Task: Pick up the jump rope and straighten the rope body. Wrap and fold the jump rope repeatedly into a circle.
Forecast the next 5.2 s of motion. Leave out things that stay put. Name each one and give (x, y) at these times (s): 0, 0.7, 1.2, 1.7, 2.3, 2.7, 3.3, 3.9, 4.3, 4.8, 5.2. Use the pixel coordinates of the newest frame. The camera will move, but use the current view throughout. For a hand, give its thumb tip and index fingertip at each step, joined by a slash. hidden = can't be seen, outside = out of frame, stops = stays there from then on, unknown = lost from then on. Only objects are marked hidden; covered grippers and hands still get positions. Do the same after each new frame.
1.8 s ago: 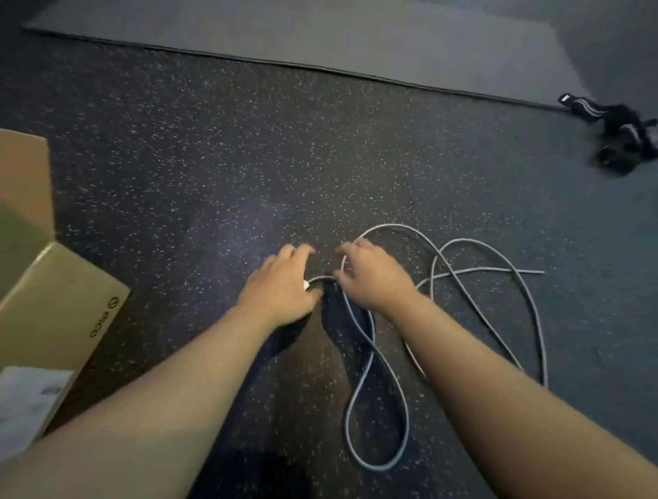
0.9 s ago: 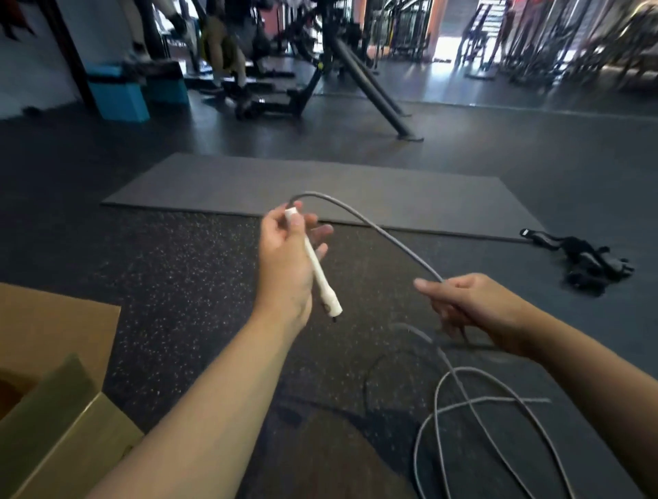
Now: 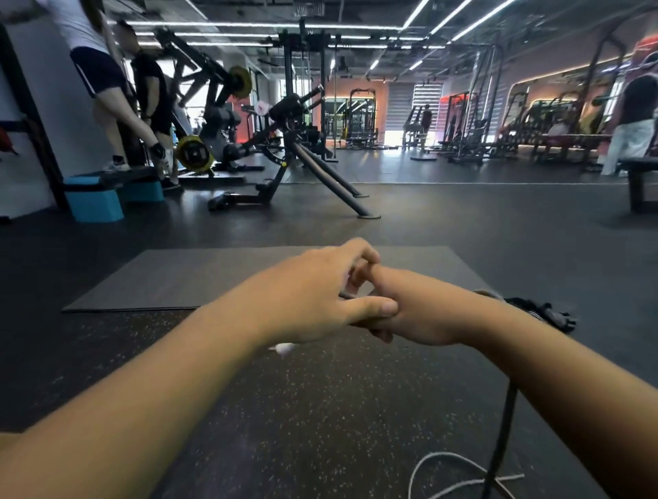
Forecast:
grey jump rope with white handle: (355, 314) (332, 350) (364, 262) (320, 208) (319, 198) (344, 191) (343, 207) (310, 191) (326, 198) (317, 226) (307, 241)
left hand: (393, 304)/(382, 268) (362, 291)/(353, 304) (298, 201)/(320, 222) (252, 240)/(270, 236) (254, 234)/(274, 229) (289, 230)/(306, 220) (312, 211)/(330, 200) (267, 227)/(280, 220) (303, 236)/(314, 230) (346, 294)/(355, 272) (366, 279)/(359, 260)
right hand: (352, 320)/(359, 314) (352, 303)/(395, 310) (427, 250)/(430, 271) (400, 225)/(373, 227) (395, 236)/(367, 227) (326, 227)/(319, 225) (425, 192)/(379, 210) (395, 232)/(377, 219) (407, 198)/(386, 207) (379, 206)/(359, 216) (367, 224)/(356, 259)

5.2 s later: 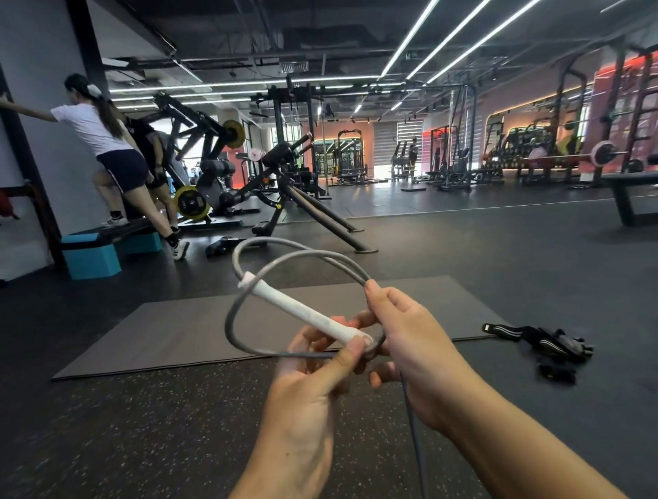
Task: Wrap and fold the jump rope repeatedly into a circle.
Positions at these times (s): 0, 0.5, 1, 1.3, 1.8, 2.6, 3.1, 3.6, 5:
grey jump rope with white handle: (304, 306) (313, 286) (332, 267) (345, 294) (347, 333) (348, 243) (340, 254) (330, 330) (319, 225)
left hand: (371, 346)/(361, 325) (295, 300)/(267, 285) (321, 214)/(277, 127) (346, 239)/(368, 240) (391, 293)/(374, 278) (303, 170)/(311, 178) (281, 258)/(296, 268) (336, 297)/(350, 199) (215, 173)/(249, 215)
right hand: (365, 282)/(358, 319) (353, 222)/(359, 248) (337, 194)/(350, 212) (338, 221)/(349, 212) (352, 247)/(362, 227) (407, 249)/(385, 259) (391, 238)/(359, 260) (329, 279)/(352, 310) (351, 335)/(340, 302)

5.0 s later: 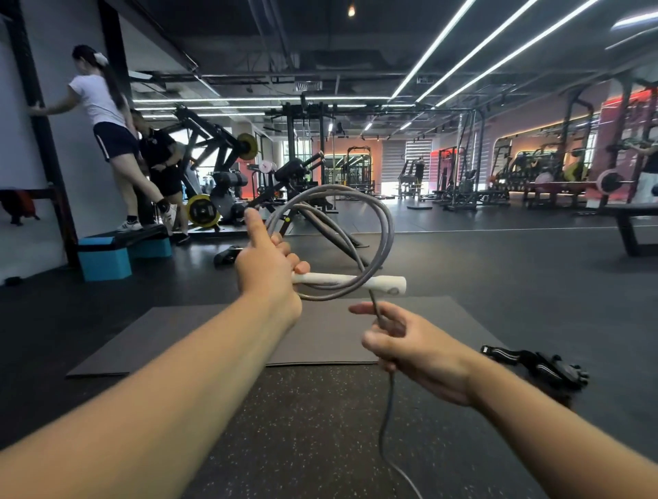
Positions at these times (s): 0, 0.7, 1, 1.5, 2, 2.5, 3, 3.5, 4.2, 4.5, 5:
grey jump rope with white handle: (334, 252) (359, 326) (369, 346) (372, 345) (360, 353) (252, 343) (325, 243) (325, 247) (332, 279) (332, 333) (349, 351)
left hand: (251, 206)/(277, 241) (329, 296)/(308, 224) (352, 288)/(403, 227) (348, 291)/(341, 288) (371, 317)/(361, 304) (293, 309)/(269, 313) (292, 214)/(298, 239) (284, 242)/(310, 252) (298, 233)/(219, 188) (361, 276)/(379, 174) (377, 294)/(368, 315)
right hand: (357, 347)/(348, 318) (338, 284)/(357, 312) (343, 297)/(355, 305) (383, 312)/(397, 323) (367, 310)/(378, 319) (454, 287)/(501, 290) (423, 268)/(377, 293) (338, 279)/(331, 297) (365, 267)/(373, 284) (349, 277)/(358, 287) (356, 294)/(375, 296)

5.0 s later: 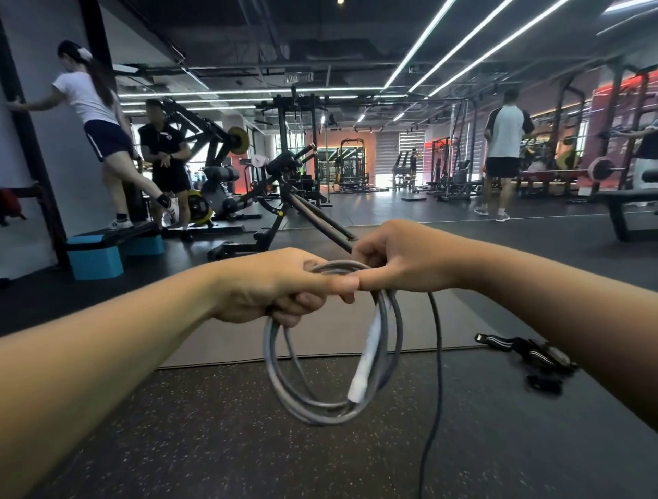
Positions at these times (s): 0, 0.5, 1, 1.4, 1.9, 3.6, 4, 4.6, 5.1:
grey jump rope with white handle: (334, 343) (301, 340) (315, 288) (340, 245) (345, 286) (316, 238) (315, 223) (327, 242) (354, 323)
left hand: (362, 283)/(353, 305) (355, 258)/(336, 300) (302, 188)/(316, 235) (270, 187)/(304, 213) (309, 288)/(256, 220) (287, 239)/(262, 218) (276, 250)/(283, 257) (300, 239)/(220, 205) (372, 301)/(360, 293)
right hand: (341, 284)/(362, 285) (368, 288)/(390, 296) (450, 280)/(433, 301) (352, 262)/(343, 272) (361, 268)/(371, 283) (393, 224)/(321, 251) (323, 256)/(317, 259) (352, 242)/(360, 269) (364, 286)/(369, 276)

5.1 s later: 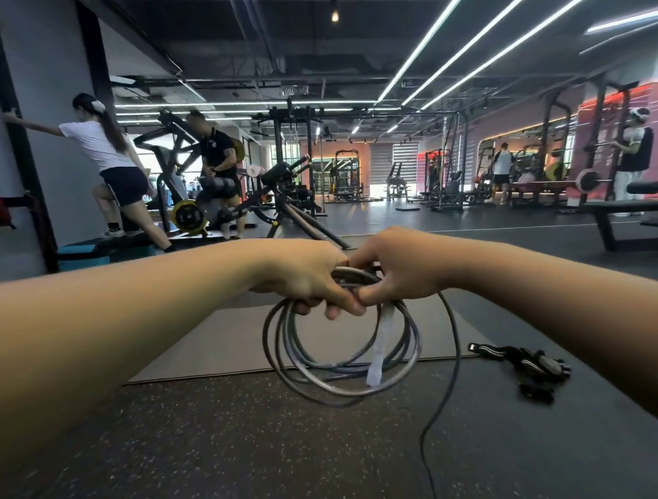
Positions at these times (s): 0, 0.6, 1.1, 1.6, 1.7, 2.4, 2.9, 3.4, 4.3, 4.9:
grey jump rope with white handle: (344, 334) (331, 300) (329, 244) (321, 281) (331, 298) (293, 338) (283, 278) (290, 242) (302, 303) (258, 332)
left hand: (362, 312)/(350, 304) (322, 195)/(304, 241) (258, 216)/(286, 242) (292, 286)/(261, 287) (287, 282)/(217, 236) (313, 288)/(306, 299) (266, 226)/(265, 246) (244, 230)/(258, 241) (321, 289)/(335, 245) (325, 278)/(287, 301)
right hand: (354, 297)/(359, 287) (426, 246)/(440, 272) (371, 250)/(346, 257) (339, 251)/(339, 267) (337, 257)/(340, 274) (348, 281)/(384, 300) (389, 246)/(387, 280) (310, 254)/(315, 257) (319, 269)/(329, 270) (371, 260)/(383, 291)

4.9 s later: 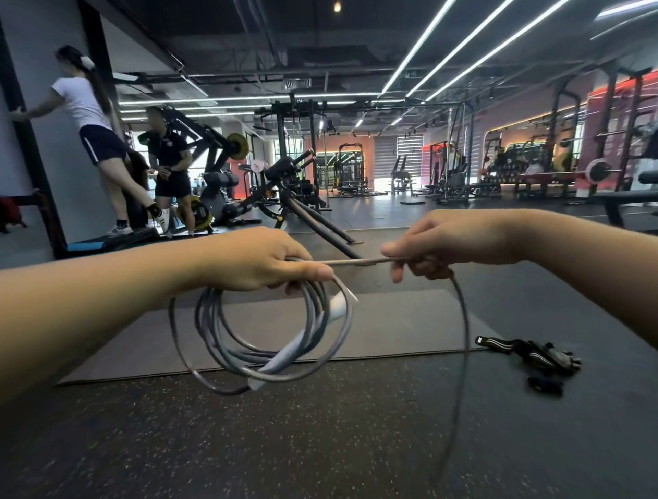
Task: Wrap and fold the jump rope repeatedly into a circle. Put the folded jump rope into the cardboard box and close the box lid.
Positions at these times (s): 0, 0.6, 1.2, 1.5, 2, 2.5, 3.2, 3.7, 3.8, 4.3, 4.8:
grey jump rope with white handle: (269, 324) (320, 247) (311, 254) (324, 289) (289, 320) (302, 260) (286, 241) (195, 209) (113, 225) outside outside
left hand: (335, 270)/(296, 294) (281, 167)/(277, 209) (295, 248)/(271, 248) (312, 252)/(332, 160) (322, 282)/(304, 281) (288, 203)/(275, 232) (245, 230)/(257, 249) (132, 220)/(128, 226) (38, 239)/(38, 242) outside outside
right hand: (380, 252)/(392, 283) (379, 217)/(351, 243) (336, 239)/(349, 250) (327, 261)/(343, 267) (334, 257)/(357, 283) (404, 204)/(391, 241) (322, 231)/(316, 245) (228, 195)/(224, 201) (160, 208)/(151, 213) outside outside

